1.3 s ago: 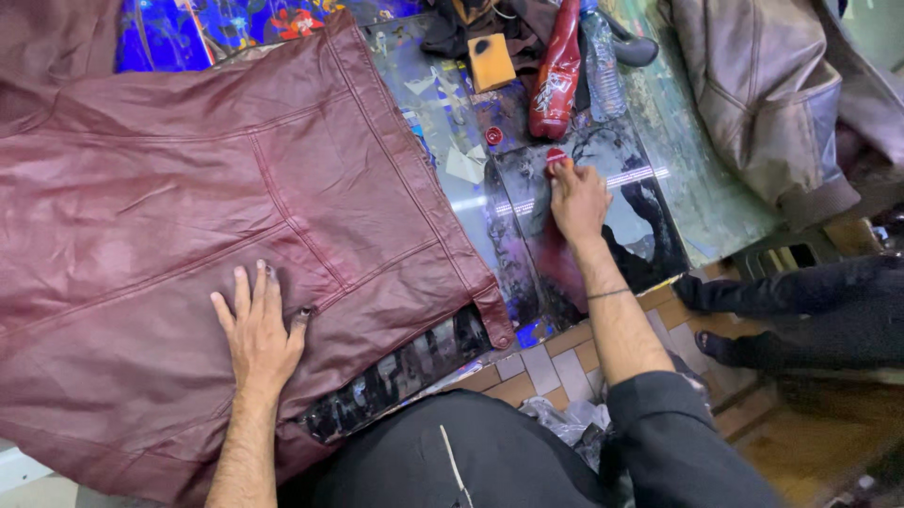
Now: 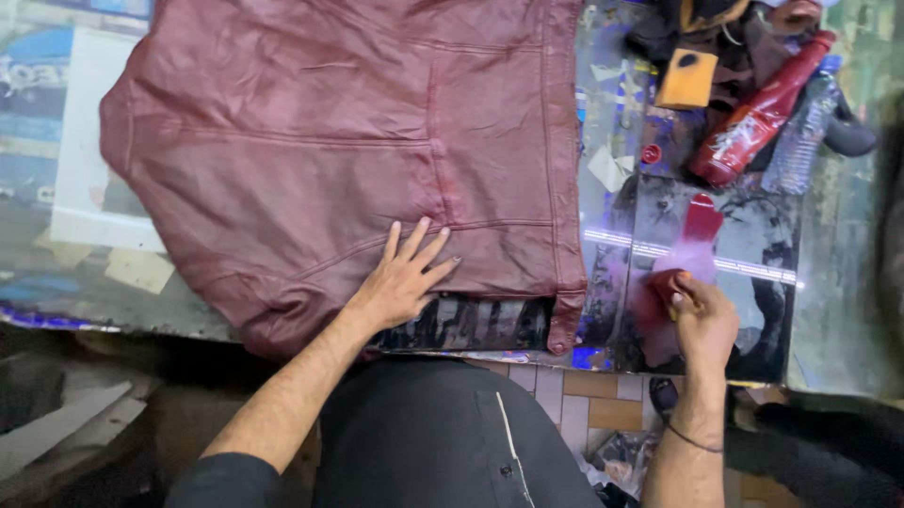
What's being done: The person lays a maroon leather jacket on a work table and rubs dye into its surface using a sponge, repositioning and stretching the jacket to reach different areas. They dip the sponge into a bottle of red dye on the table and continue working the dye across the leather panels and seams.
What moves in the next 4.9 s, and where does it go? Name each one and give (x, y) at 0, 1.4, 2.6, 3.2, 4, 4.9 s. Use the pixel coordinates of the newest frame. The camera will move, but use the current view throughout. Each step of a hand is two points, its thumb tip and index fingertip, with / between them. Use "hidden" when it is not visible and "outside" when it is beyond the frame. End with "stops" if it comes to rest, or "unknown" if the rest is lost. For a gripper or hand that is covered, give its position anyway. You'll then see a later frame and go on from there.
dye-stained orange sponge: (667, 288) (374, 225) (401, 208) (364, 195) (373, 196) (383, 164)
left hand: (430, 300)/(456, 260) (314, 252)/(335, 206) (312, 230)/(337, 202) (316, 234)/(338, 206) (321, 239)/(343, 210) (323, 241)/(343, 212)
right hand: (677, 292)/(684, 277) (383, 246)/(384, 226) (380, 212)/(380, 197) (385, 199)/(377, 193) (388, 208)/(382, 204) (375, 163)/(370, 164)

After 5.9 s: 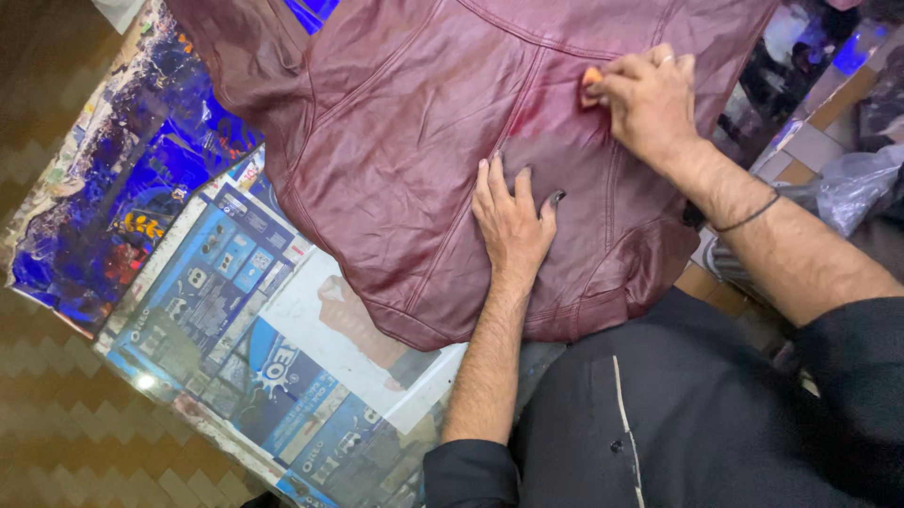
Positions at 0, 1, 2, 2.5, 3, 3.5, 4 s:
dye-stained orange sponge: (592, 85) (600, 85) (623, 124) (582, 119) (540, 113) (526, 153) (537, 140)
left hand: (556, 197)/(524, 169) (557, 199)/(527, 168) (576, 249)/(523, 199) (576, 248)/(523, 199) (550, 227)/(512, 189) stops
right hand: (602, 97)/(586, 100) (626, 84)/(601, 86) (625, 160)/(606, 162) (583, 141)/(573, 146) (537, 132)/(525, 136) (546, 163)/(517, 164) (560, 138)/(533, 135)

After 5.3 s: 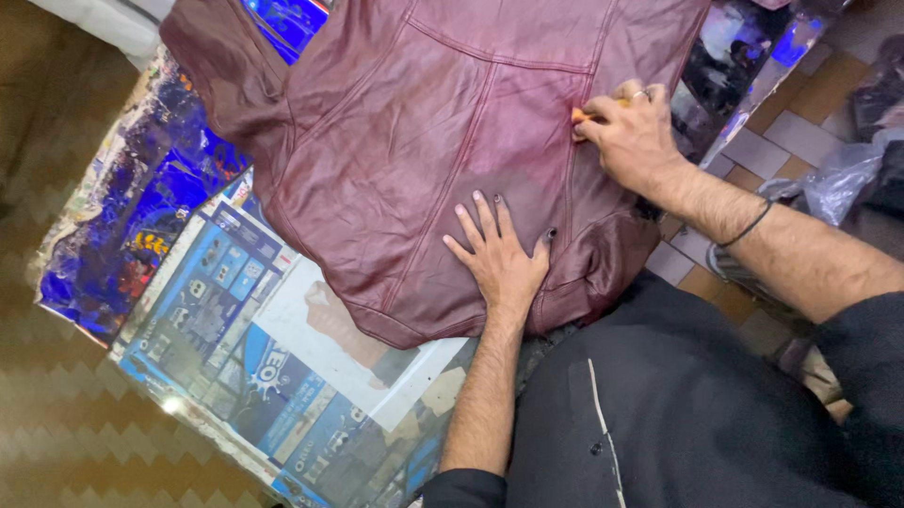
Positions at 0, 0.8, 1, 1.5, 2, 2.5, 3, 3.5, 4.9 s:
dye-stained orange sponge: (581, 119) (516, 64) (540, 90) (611, 24) outside outside outside outside (646, 55)
left hand: (546, 237)/(495, 197) (559, 229)/(505, 187) (558, 219)/(505, 178) (570, 191)/(517, 155) (557, 181)/(512, 149) (562, 174)/(518, 146) (563, 163)/(517, 137) (568, 161)/(522, 134) (588, 213)/(542, 180)
right hand: (577, 146)/(561, 145) (529, 86)/(515, 92) (564, 91)/(543, 95) (635, 40)/(615, 42) outside outside outside outside (680, 38)/(649, 34)

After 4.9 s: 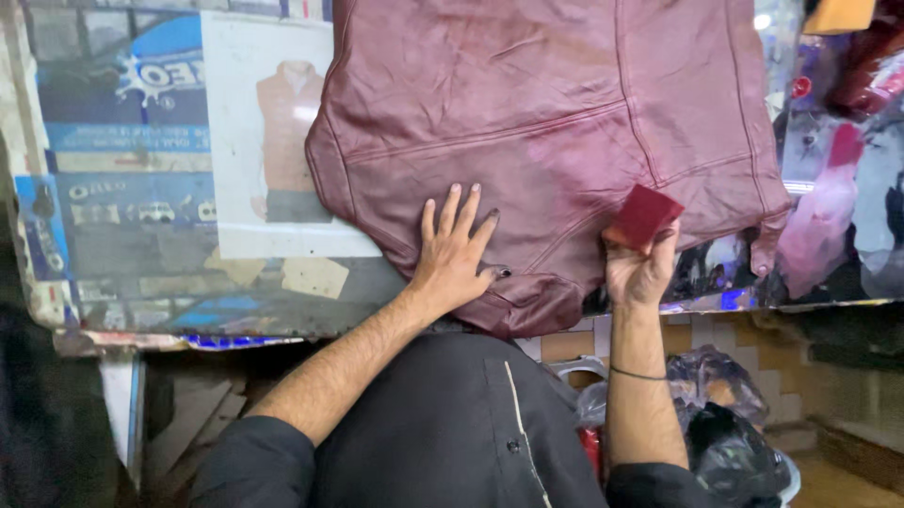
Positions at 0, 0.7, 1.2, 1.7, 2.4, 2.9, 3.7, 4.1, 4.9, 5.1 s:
dye-stained orange sponge: (643, 219) (527, 203) (549, 156) (528, 129) (559, 167) (485, 167) (521, 134) (583, 122) (492, 168) (535, 161)
left hand: (496, 273)/(497, 215) (500, 267)/(493, 190) (496, 230)/(499, 167) (485, 222)/(473, 143) (484, 223)/(468, 145) (456, 230)/(441, 156) (457, 227)/(438, 160) (457, 228)/(438, 160) (444, 236)/(429, 171) (447, 237)/(441, 178)
right hand: (670, 234)/(658, 209) (547, 209)/(537, 200) (542, 180)/(538, 164) (531, 152)/(517, 142) (576, 179)/(570, 169) (497, 178)/(496, 165) (501, 152)/(501, 141) (570, 136)/(566, 127) (497, 191)/(485, 177) (523, 191)/(515, 182)

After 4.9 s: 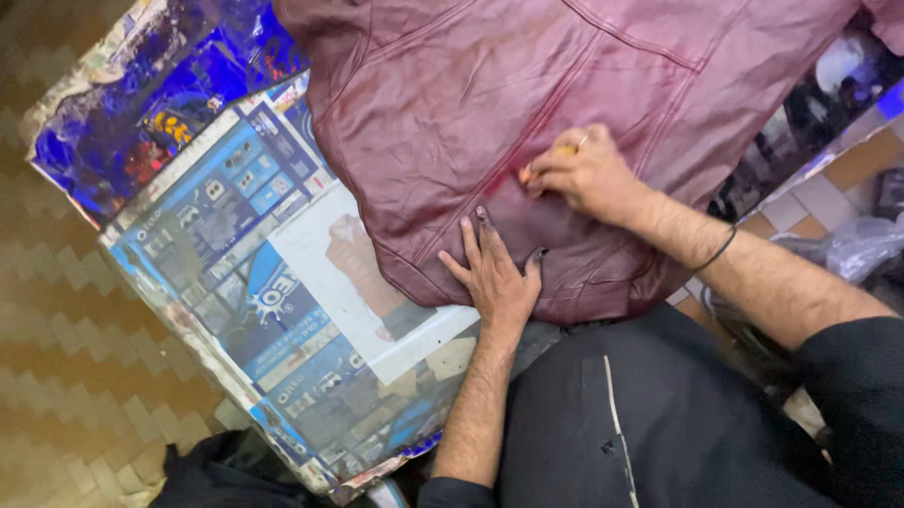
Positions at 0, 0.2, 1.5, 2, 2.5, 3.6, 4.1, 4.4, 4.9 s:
dye-stained orange sponge: (534, 171) (570, 132) (591, 146) (621, 147) (620, 175) (623, 176) (620, 170) (612, 189) (603, 188)
left hand: (537, 255)/(483, 216) (540, 255)/(497, 216) (600, 243)/(533, 200) (603, 238)/(544, 195) (628, 235)/(566, 194) (632, 226)/(558, 186) (634, 223)/(559, 182) stops
right hand: (554, 186)/(534, 183) (579, 166)/(565, 164) (600, 181)/(582, 179) (628, 170)/(610, 165) (644, 189)/(623, 187) (662, 187)/(638, 197) (666, 176)/(637, 191) (655, 190)/(630, 204) (642, 184)/(606, 193)

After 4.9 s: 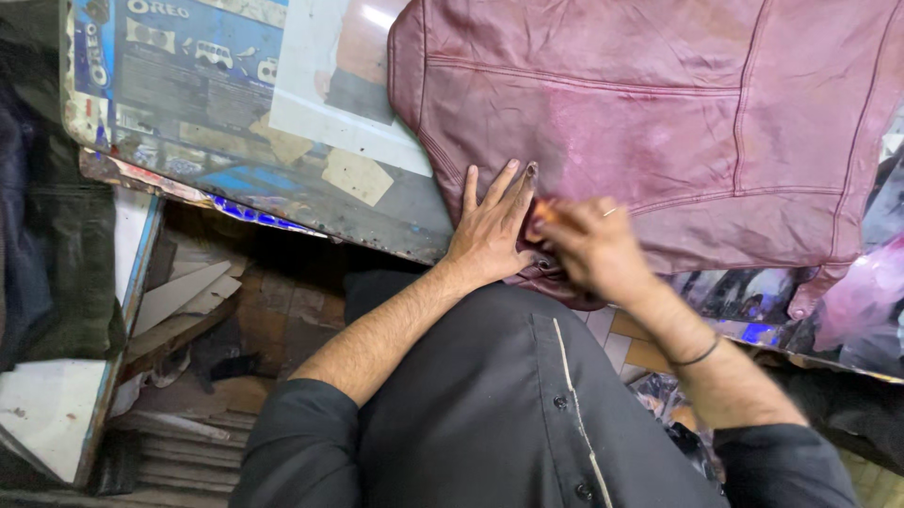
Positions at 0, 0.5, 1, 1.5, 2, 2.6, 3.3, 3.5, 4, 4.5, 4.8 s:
dye-stained orange sponge: (545, 214) (574, 229) (687, 198) (560, 226) (567, 169) (622, 205) (538, 185) (579, 158) (604, 101) (599, 87) (612, 99)
left hand: (532, 259)/(532, 169) (534, 260)/(535, 172) (538, 261)/(536, 176) (520, 253)/(531, 176) (510, 259)/(518, 181) (506, 239)/(529, 165) (490, 248)/(501, 162) (491, 246)/(502, 155) (489, 248)/(495, 158) (495, 239)/(507, 167) (494, 227)/(509, 154)
right hand: (569, 244)/(543, 220) (597, 251)/(575, 232) (655, 222)/(645, 204) (588, 245)/(569, 229) (574, 196)/(560, 181) (605, 234)/(600, 212) (554, 211)/(540, 187) (573, 177)/(569, 155) (579, 129)/(571, 107) (565, 118)/(554, 102) (576, 132)/(573, 113)

